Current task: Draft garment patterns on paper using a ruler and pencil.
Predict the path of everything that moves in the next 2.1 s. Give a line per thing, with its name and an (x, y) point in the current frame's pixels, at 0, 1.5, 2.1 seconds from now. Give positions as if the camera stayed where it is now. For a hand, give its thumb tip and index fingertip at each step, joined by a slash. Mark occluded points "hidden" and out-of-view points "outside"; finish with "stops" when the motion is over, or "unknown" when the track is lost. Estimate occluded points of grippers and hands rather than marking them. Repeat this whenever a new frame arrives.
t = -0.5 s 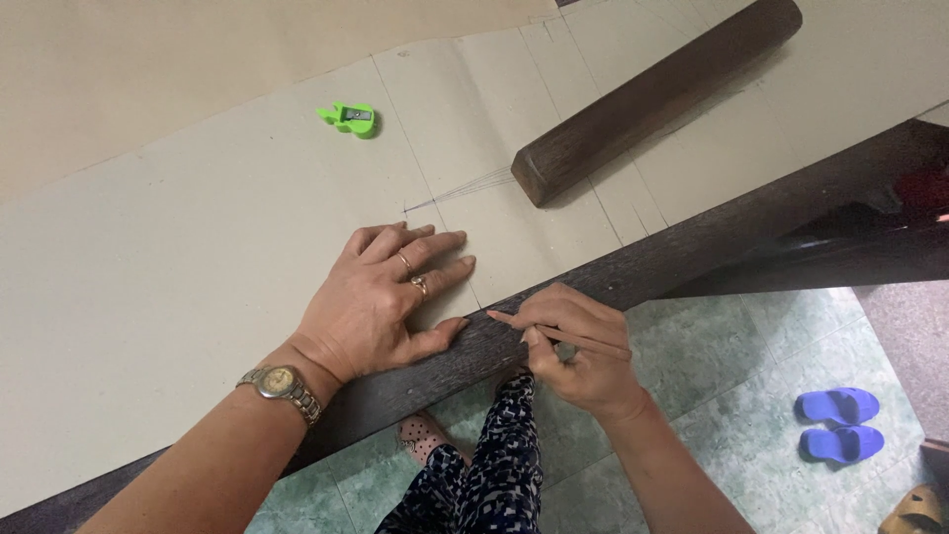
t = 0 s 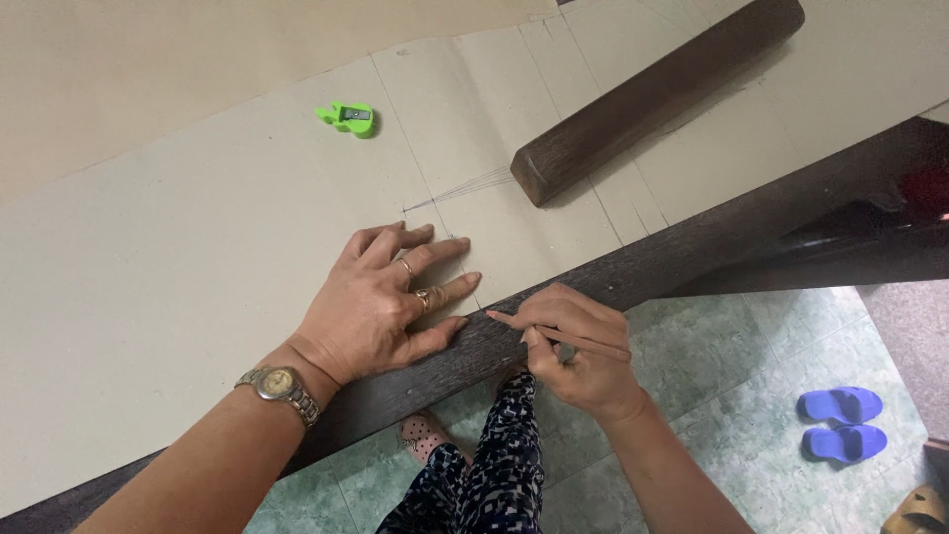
pink pencil: (559, 334) (680, 246) (685, 249)
left hand: (460, 319)/(476, 286) (467, 323)/(484, 275) (604, 278)/(609, 240)
right hand: (527, 324)/(510, 322) (658, 241)/(643, 218) (664, 242)/(644, 218)

